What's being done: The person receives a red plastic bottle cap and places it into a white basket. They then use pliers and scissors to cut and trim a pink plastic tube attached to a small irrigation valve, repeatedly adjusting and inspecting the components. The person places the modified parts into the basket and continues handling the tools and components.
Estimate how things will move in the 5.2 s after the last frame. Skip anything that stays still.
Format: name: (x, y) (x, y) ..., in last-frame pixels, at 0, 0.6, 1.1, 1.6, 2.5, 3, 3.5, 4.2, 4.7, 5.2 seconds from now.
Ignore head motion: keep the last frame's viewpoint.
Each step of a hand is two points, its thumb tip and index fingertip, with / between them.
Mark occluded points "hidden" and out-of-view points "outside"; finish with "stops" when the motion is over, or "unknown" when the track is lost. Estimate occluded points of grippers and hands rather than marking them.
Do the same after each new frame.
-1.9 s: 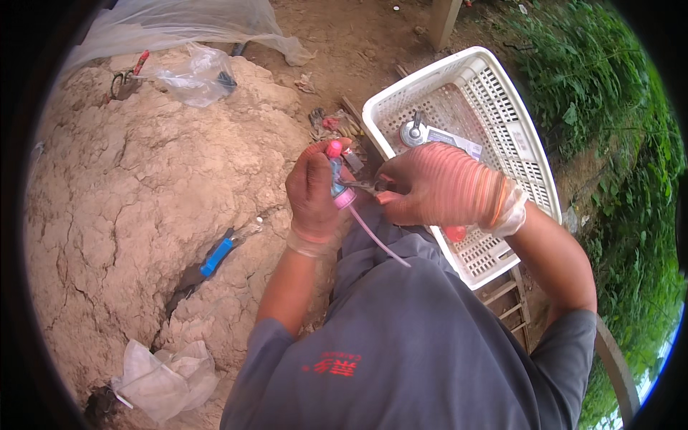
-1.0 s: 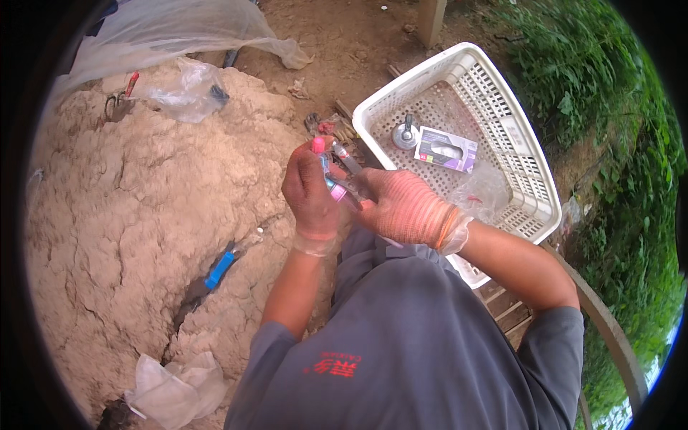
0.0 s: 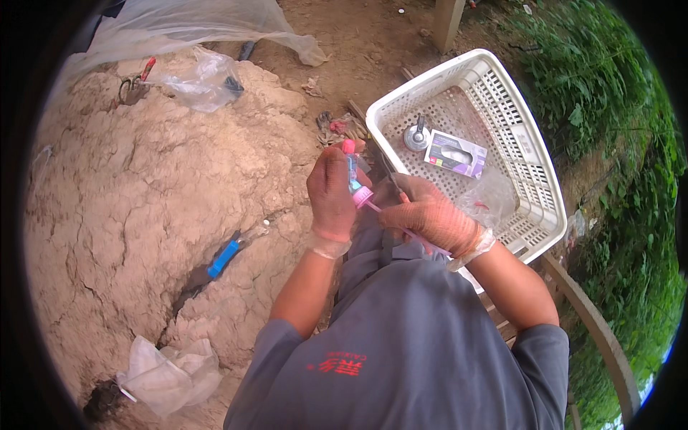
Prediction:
blue and pink spray head with tube: (356, 185) (360, 171) (346, 169) (349, 180) (285, 121) (292, 46) outside outside outside (236, 17)
red-handled pliers: (400, 192) (410, 199) (439, 199) (411, 192) (476, 167) (381, 53) outside outside outside (262, 5)
left hand: (333, 147)/(358, 146) (341, 166)/(356, 147) (329, 167)/(354, 146) (336, 177)/(361, 159) (277, 120)/(289, 108) (293, 42)/(301, 41) outside outside outside (230, 19)/(233, 16)
right hand: (380, 218)/(380, 209) (384, 214)/(385, 198) (411, 200)/(414, 172) (406, 198)/(391, 184) (487, 160)/(475, 154) (389, 44)/(389, 52) outside outside outside outside

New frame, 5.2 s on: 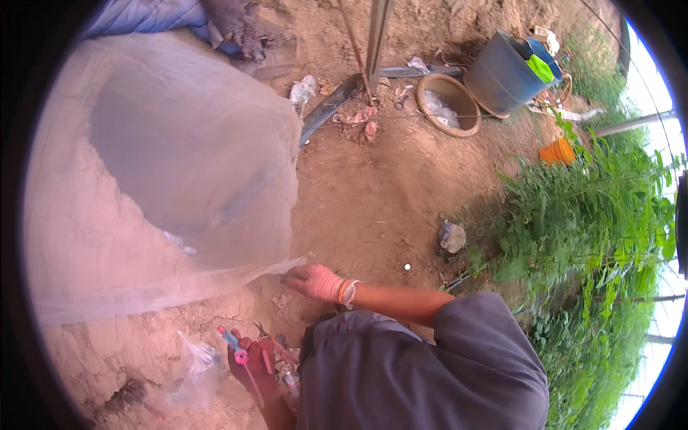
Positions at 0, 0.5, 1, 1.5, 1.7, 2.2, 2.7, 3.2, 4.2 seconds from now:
blue and pink spray head with tube: (237, 349) (236, 385) (248, 422) (271, 421) (273, 425) outside outside outside outside
red-handled pliers: (271, 347) (261, 383) (256, 406) (270, 400) (274, 407) outside outside outside hidden
large metal scissors: (129, 393) (129, 393) (129, 393) (136, 388) (140, 385) outside outside outside outside
large translucent plastic sheet: (172, 177) (172, 195) (145, 183) stops
left hand: (229, 344)/(231, 331) (242, 374)/(240, 374) (238, 420)/(239, 418) (268, 422)/(259, 418) (266, 427)/(256, 419) outside outside outside outside
right hand: (287, 283)/(286, 282) (224, 316)/(218, 312) (139, 375)/(130, 366) (120, 372)/(121, 365) (141, 371)/(135, 364) outside/(236, 412) (253, 426)/(249, 418) (272, 414)/(260, 410) outside/(247, 428)

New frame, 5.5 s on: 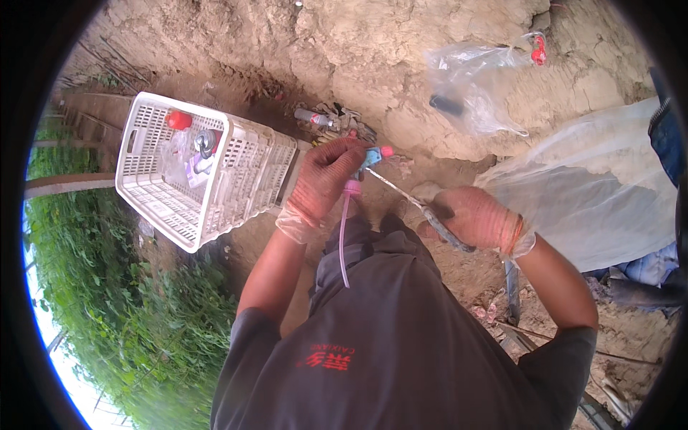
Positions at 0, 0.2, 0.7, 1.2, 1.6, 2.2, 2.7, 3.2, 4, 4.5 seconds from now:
blue and pink spray head with tube: (360, 172) (362, 165) (355, 166) (359, 167) (356, 158) (347, 158) (356, 165) (359, 170) (362, 169) (348, 162)
large metal scissors: (424, 209) (417, 194) (423, 178) (427, 174) (423, 168) (421, 178) (428, 171) (430, 177) (429, 177) (408, 182)
left hand: (362, 152)/(368, 151) (360, 145)/(363, 141) (355, 151)/(366, 140) (356, 148)/(368, 148) (346, 139)/(358, 133) (329, 140)/(351, 133) (374, 178)/(356, 142) (357, 162)/(353, 136) (357, 143)/(367, 140) (345, 149)/(353, 139)
right hand: (424, 231)/(439, 221) (426, 205)/(445, 189) (448, 195)/(458, 179) (455, 193)/(465, 175) (450, 190)/(460, 174) (440, 198)/(452, 181) (453, 196)/(464, 173) (462, 197)/(471, 186) (458, 189)/(463, 186) (422, 204)/(436, 192)

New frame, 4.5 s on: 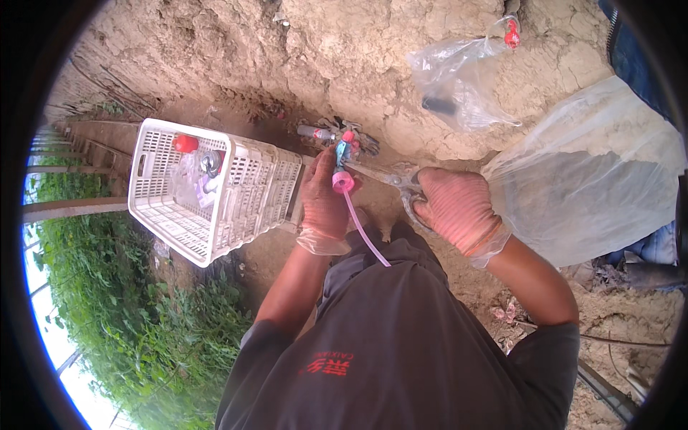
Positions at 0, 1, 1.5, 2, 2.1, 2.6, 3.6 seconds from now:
blue and pink spray head with tube: (342, 169) (341, 168) (336, 164) (333, 165) (333, 165) (332, 158) (368, 174)
large metal scissors: (401, 183) (404, 176) (400, 177) (394, 187) (392, 187) (384, 189) (377, 150)
left hand: (337, 157)/(345, 146) (326, 150)/(346, 150) (340, 155)/(332, 136) (312, 151)/(322, 138) (312, 150)/(321, 137) (324, 152)/(321, 131) (354, 155)/(366, 151)
right hand: (416, 203)/(430, 189) (422, 197)/(436, 178) (411, 199)/(437, 181) (408, 197)/(424, 191) (401, 198)/(418, 188) (387, 200)/(400, 194) (368, 168)/(387, 147)

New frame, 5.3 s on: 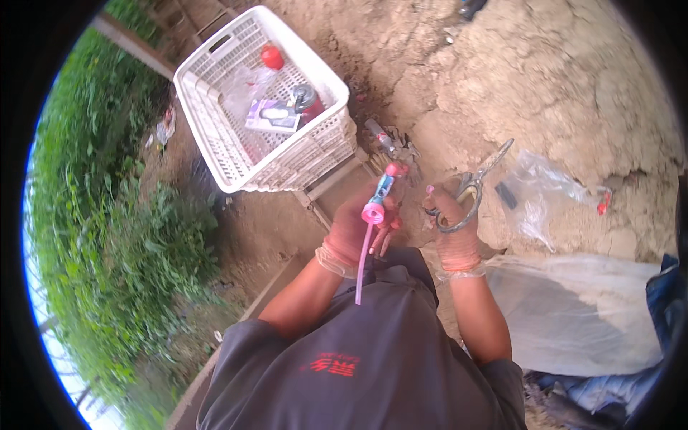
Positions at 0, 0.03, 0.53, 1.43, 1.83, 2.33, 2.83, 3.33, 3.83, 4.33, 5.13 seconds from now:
blue and pink spray head with tube: (377, 200) (369, 199) (246, 217) (238, 108) (299, 91) (347, 68) (388, 82) (424, 117) (395, 118) (407, 117) (285, 141)
red-handled pliers: (386, 229) (378, 229) (285, 201) (268, 104) (316, 110) (380, 70) (453, 109) (627, 225) (630, 173) stops
large metal scissors: (474, 181) (469, 176) (406, 123) (355, 57) (308, 69) (438, 110) (477, 158) (627, 273) (621, 185) (619, 206) (476, 7)
small pink plastic piston: (430, 190) (425, 186) (380, 156) (322, 90) hidden hidden hidden hidden hidden hidden hidden
left hand: (379, 192)/(397, 189) (370, 191)/(387, 186) (237, 207)/(234, 185) (229, 99)/(248, 83) (295, 81)/(308, 72) (346, 61)/(361, 49) (398, 76)/(410, 68) (429, 111)/(447, 100) (400, 112)/(411, 92) (400, 134)/(420, 95) (288, 132)/(293, 111)
right hand: (428, 209)/(431, 191) (424, 205)/(425, 188) (383, 154)/(387, 151) (322, 88)/(336, 87) (301, 87)/(312, 73) (406, 120)/(408, 121) (455, 147)/(450, 146) (618, 261)/(615, 265) (620, 177)/(624, 190) (611, 217)/(616, 218) (467, 6)/(467, 8)

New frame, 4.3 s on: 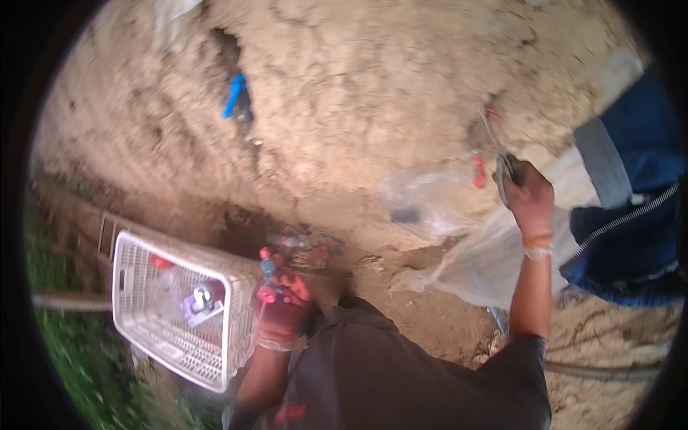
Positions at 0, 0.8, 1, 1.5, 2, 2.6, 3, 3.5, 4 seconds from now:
blue and pink spray head with tube: (268, 281) (220, 349) (213, 347) (204, 318) (231, 306) (209, 306) (202, 312) (207, 284) (219, 283)
large metal scissors: (500, 156) (254, 93) (256, 91) (243, 103) stops
left hand: (274, 298)/(262, 252) (217, 341)/(207, 327) (208, 338)/(200, 326) (207, 328)/(204, 309) (226, 298)/(231, 291) (199, 292)/(201, 285) (188, 291)/(187, 286) (179, 300)/(180, 276) (192, 296)/(198, 280)
right hand: (498, 174)/(506, 166) (247, 102)/(249, 102) (244, 109)/(250, 99) (239, 140)/(247, 120) (221, 300)/(221, 294) (204, 306)/(194, 292) (200, 308)/(188, 296) (196, 272)/(192, 266) (215, 292)/(204, 277)

